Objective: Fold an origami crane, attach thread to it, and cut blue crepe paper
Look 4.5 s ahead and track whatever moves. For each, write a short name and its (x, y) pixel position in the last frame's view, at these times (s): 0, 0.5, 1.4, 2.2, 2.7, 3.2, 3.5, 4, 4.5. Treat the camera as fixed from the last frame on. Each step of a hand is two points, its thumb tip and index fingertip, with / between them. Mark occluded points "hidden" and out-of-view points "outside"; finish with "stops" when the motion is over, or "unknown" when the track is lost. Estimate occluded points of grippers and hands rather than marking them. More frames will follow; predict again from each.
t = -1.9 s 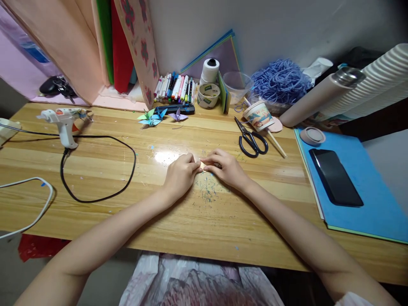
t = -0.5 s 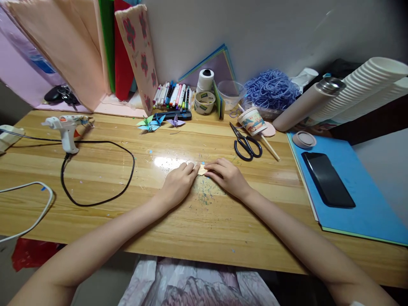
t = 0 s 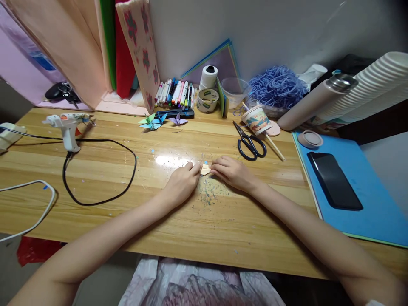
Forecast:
right hand: (211, 173)/(209, 171) (208, 171)/(213, 171) (207, 171)/(209, 170) (208, 172)/(210, 167) (215, 167)/(209, 167) (215, 171)/(219, 173) (218, 170)/(220, 173) (200, 177)/(204, 171) (201, 177)/(205, 171)

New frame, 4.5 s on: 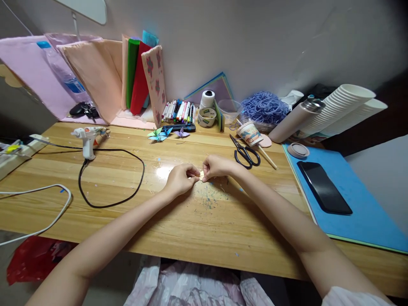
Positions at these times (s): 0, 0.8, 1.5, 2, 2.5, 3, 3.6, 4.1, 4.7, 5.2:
left hand: (198, 178)/(199, 176) (197, 178)/(198, 174) (203, 172)/(202, 175) (205, 175)/(205, 177) (206, 176)/(205, 179) (207, 173)/(204, 178) (207, 174)/(205, 179) (208, 175)/(204, 178) (204, 176)/(205, 180) (203, 171)/(202, 174)
right hand: (203, 183)/(207, 177) (206, 176)/(205, 172) (205, 172)/(207, 173) (206, 174)/(203, 173) (205, 175)/(204, 175) (205, 177)/(203, 177) (204, 176)/(203, 176) (204, 176)/(201, 177) (203, 176)/(204, 177) (205, 179)/(202, 175)

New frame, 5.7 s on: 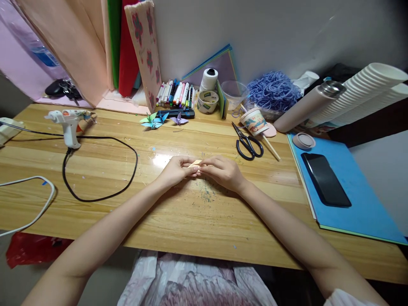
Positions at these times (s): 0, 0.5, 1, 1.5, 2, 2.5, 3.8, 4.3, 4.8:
left hand: (204, 169)/(203, 166) (206, 170)/(205, 163) (204, 171)/(199, 158) (199, 154)/(205, 163) (200, 165)/(204, 163) (202, 165)/(202, 159) (205, 166)/(203, 158) (205, 171)/(203, 161) (205, 168)/(204, 169)
right hand: (205, 173)/(198, 172) (204, 167)/(202, 168) (202, 167)/(206, 161) (204, 165)/(209, 159) (205, 169)/(202, 166) (205, 173)/(200, 173) (202, 166)/(207, 156) (204, 163)/(201, 161) (204, 166)/(201, 167)

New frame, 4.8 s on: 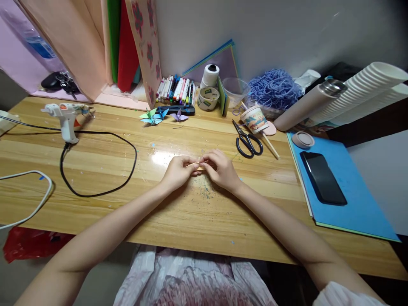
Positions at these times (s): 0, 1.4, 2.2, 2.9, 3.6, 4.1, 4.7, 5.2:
peach origami paper crane: (200, 167) (201, 164) (200, 156) stops
left hand: (204, 165)/(204, 165) (200, 162)/(203, 162) (201, 158)/(196, 155) (200, 160)/(195, 164) (201, 161)/(197, 165) (203, 159)/(198, 162) (199, 156)/(195, 162) (198, 159)/(198, 163)
right hand: (203, 162)/(201, 164) (205, 161)/(204, 163) (206, 158)/(206, 156) (204, 156)/(203, 156) (204, 162)/(204, 167) (204, 163)/(202, 167) (205, 160)/(204, 155) (205, 158)/(204, 157)

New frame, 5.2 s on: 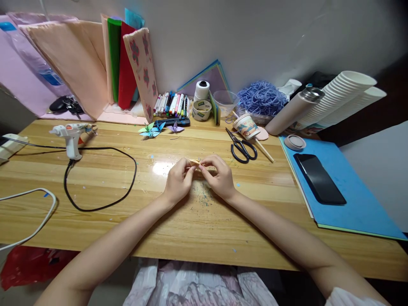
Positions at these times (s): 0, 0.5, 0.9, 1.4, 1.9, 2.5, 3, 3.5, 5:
peach origami paper crane: (196, 164) (196, 166) (196, 167) (197, 168) (197, 169) (197, 166) (198, 166) (196, 170) (193, 176)
left hand: (194, 168)/(194, 171) (195, 171)/(196, 172) (195, 171)/(196, 171) (195, 173)/(197, 173) (195, 174)/(197, 174) (197, 171)/(196, 166) (197, 170)/(200, 165) (197, 167)/(193, 161) (197, 175)/(194, 178)
right hand: (201, 166)/(200, 165) (203, 166)/(201, 168) (201, 167)/(200, 167) (201, 167)/(202, 167) (201, 171)/(201, 169) (203, 167)/(200, 168) (203, 167)/(201, 167) (198, 170)/(200, 169) (202, 183)/(194, 185)

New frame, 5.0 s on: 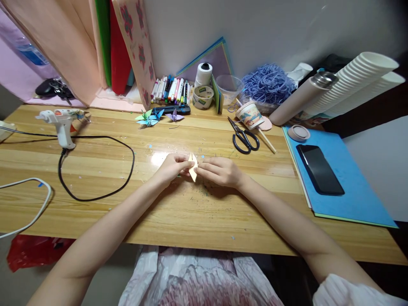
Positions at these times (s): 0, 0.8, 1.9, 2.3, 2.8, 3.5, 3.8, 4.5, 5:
peach origami paper crane: (193, 167) (198, 164) (198, 164) (197, 164) (201, 165) (197, 163) (198, 162) (201, 159) (194, 166)
left hand: (198, 165)/(194, 168) (202, 162)/(198, 165) (201, 161)/(198, 169) (198, 162)/(199, 169) (203, 165)/(205, 166) (199, 159)/(199, 165) (198, 159)/(202, 165) (210, 167)/(211, 165) (197, 157)/(200, 166)
right hand: (202, 173)/(194, 175) (201, 168)/(202, 169) (199, 164)/(199, 165) (198, 166)/(202, 164) (199, 163)/(204, 156) (198, 166)/(202, 159) (198, 164)/(203, 163) (199, 166)/(204, 166) (202, 170)/(194, 166)

